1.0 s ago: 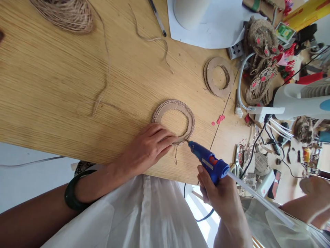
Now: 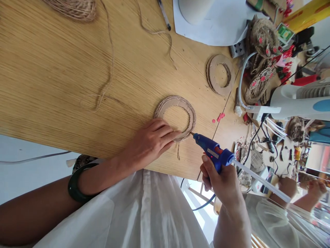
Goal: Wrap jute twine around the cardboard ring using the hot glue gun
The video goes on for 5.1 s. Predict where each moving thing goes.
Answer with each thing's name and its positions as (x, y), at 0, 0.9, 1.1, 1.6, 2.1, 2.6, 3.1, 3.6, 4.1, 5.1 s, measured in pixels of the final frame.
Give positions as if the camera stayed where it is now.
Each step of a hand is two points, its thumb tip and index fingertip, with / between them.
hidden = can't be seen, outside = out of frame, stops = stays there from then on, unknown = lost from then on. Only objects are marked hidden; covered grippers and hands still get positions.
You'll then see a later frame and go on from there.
jute twine strand: (108, 97) (112, 98) (111, 98) (117, 100) (127, 103) (114, 98) (62, 83) (62, 93) (95, 107) (92, 103)
left hand: (175, 141)/(183, 133) (175, 141)/(183, 132) (175, 141)/(182, 133) (177, 141)/(179, 140) (173, 139)/(174, 141) (153, 135)/(156, 134) (106, 120)/(110, 118) (156, 123)/(162, 117) (175, 137)/(174, 140) (175, 142)/(176, 140)
right hand: (200, 158)/(202, 166) (203, 157)/(203, 165) (203, 159)/(204, 169) (203, 159)/(203, 166) (204, 158)/(205, 169) (204, 158)/(203, 166) (203, 157)/(204, 167) (201, 158)/(206, 171) (205, 159)/(206, 169) unknown

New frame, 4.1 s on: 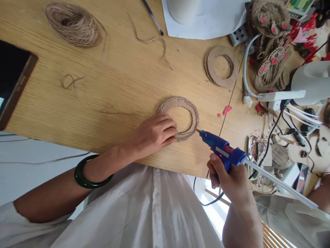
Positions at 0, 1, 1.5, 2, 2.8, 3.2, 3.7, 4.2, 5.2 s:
blue hot glue gun: (223, 150) hidden hidden (216, 154) (219, 152) (220, 154) (216, 157) (215, 156) hidden

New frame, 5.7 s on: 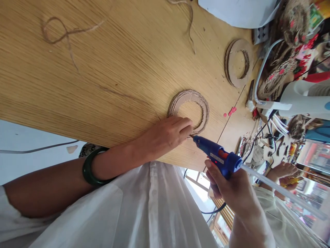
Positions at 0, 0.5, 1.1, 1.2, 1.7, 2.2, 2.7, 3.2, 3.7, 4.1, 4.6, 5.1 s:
blue hot glue gun: hidden (219, 156) (228, 157) (224, 156) (221, 157) (246, 152) (264, 113) (270, 114) (264, 114) (271, 94) (262, 97) (255, 100)
twine-wrapped cardboard ring: (188, 113) (188, 114) (188, 115) (188, 114) (188, 114) (187, 110) (189, 96) stops
jute twine strand: (101, 87) (103, 88) (102, 87) (102, 87) (102, 86) (99, 86) (112, 90) stops
left hand: (188, 134)/(189, 132) (188, 136)/(189, 133) (187, 136)/(185, 137) (186, 136)/(187, 137) (186, 135)/(188, 136) (191, 133)/(196, 130) (228, 130)/(228, 128) (260, 128)/(248, 119) (267, 130)/(252, 129) (270, 110)/(251, 113) (265, 111)/(239, 117) (261, 113)/(236, 119)

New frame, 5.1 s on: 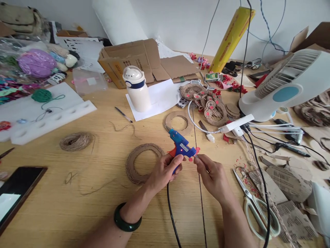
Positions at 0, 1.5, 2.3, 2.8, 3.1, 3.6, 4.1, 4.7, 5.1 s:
blue hot glue gun: (181, 145) (194, 167) (188, 189) (187, 195) (187, 195) (189, 201) (187, 192) (188, 193) (187, 196)
twine-wrapped cardboard ring: (146, 163) (144, 163) (147, 175) (147, 177) (149, 176) (149, 176) (148, 176) (144, 177) (145, 177)
jute twine strand: (82, 194) (82, 194) (91, 186) (95, 190) (98, 189) (99, 188) (98, 189) stops
left hand: (184, 155)/(186, 162) (144, 179)/(147, 170) (159, 191)/(160, 184) (154, 188)/(154, 193) (160, 195)/(158, 190) (159, 195)/(158, 191) (159, 195)/(158, 189) (158, 197)/(160, 191) (156, 194)/(158, 196)
right hand: (196, 160)/(196, 169) (191, 175)/(189, 177) (182, 200)/(183, 198) (181, 206)/(183, 207) (183, 213)/(185, 211) (182, 213)/(188, 213) (180, 207)/(185, 214) (180, 207)/(186, 214) (180, 210)/(185, 217)

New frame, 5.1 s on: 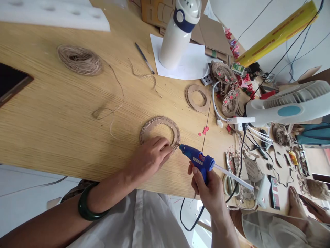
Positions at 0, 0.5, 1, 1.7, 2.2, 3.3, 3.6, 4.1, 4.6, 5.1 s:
blue hot glue gun: (199, 160) (198, 161) (198, 162) (225, 132) (216, 143) (209, 139) (214, 144) (208, 152) (205, 151) (204, 152)
twine-wrapped cardboard ring: (160, 135) (160, 136) (162, 135) (171, 126) (172, 127) (173, 128) (171, 127) stops
jute twine strand: (111, 128) (112, 128) (111, 126) (124, 126) (126, 122) (110, 115) (120, 118) stops
left hand: (172, 152)/(171, 154) (172, 154)/(172, 153) (172, 154)/(172, 153) (186, 134)/(180, 131) (169, 144)/(175, 135) (155, 143)/(155, 138) (178, 145)/(181, 134) (179, 139)/(177, 139) (178, 137)/(176, 140) (177, 135)/(176, 139)
right hand: (193, 167)/(192, 174) (193, 170)/(190, 175) (193, 171)/(191, 177) (224, 135)/(214, 138) (213, 149)/(206, 154) (208, 143)/(201, 146) (212, 149)/(202, 152) (204, 156)/(197, 161) (201, 157)/(196, 161) (199, 157)/(194, 159)

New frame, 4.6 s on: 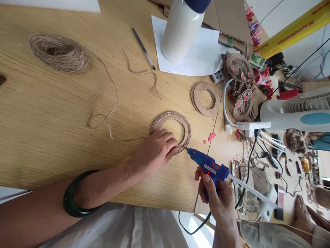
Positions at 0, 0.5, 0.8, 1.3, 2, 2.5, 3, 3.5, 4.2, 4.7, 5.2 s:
blue hot glue gun: (209, 166) (208, 166) (207, 167) (207, 167) (203, 170) (220, 154) (205, 137) (202, 138) (201, 138) (209, 144) (214, 142)
jute twine strand: (110, 131) (110, 131) (111, 132) (113, 131) (114, 131) (112, 130) (111, 128) (108, 131) (117, 130) (121, 129) (124, 129)
left hand: (179, 147)/(176, 150) (178, 145)/(176, 149) (178, 150)/(175, 151) (176, 154)/(175, 150) (176, 154)/(175, 149) (179, 155)/(178, 148) (165, 149)/(168, 150) (160, 153)/(162, 155) (163, 164)/(171, 167) (170, 165)/(169, 167) (174, 160)/(171, 162)
right hand: (204, 174)/(197, 175) (201, 173)/(196, 172) (198, 175)/(196, 173) (198, 177)/(196, 174) (195, 179)/(194, 174) (213, 160)/(205, 161) (197, 142)/(190, 145) (193, 142)/(186, 140) (193, 142)/(185, 137) (201, 148)/(195, 149) (209, 147)/(200, 149)

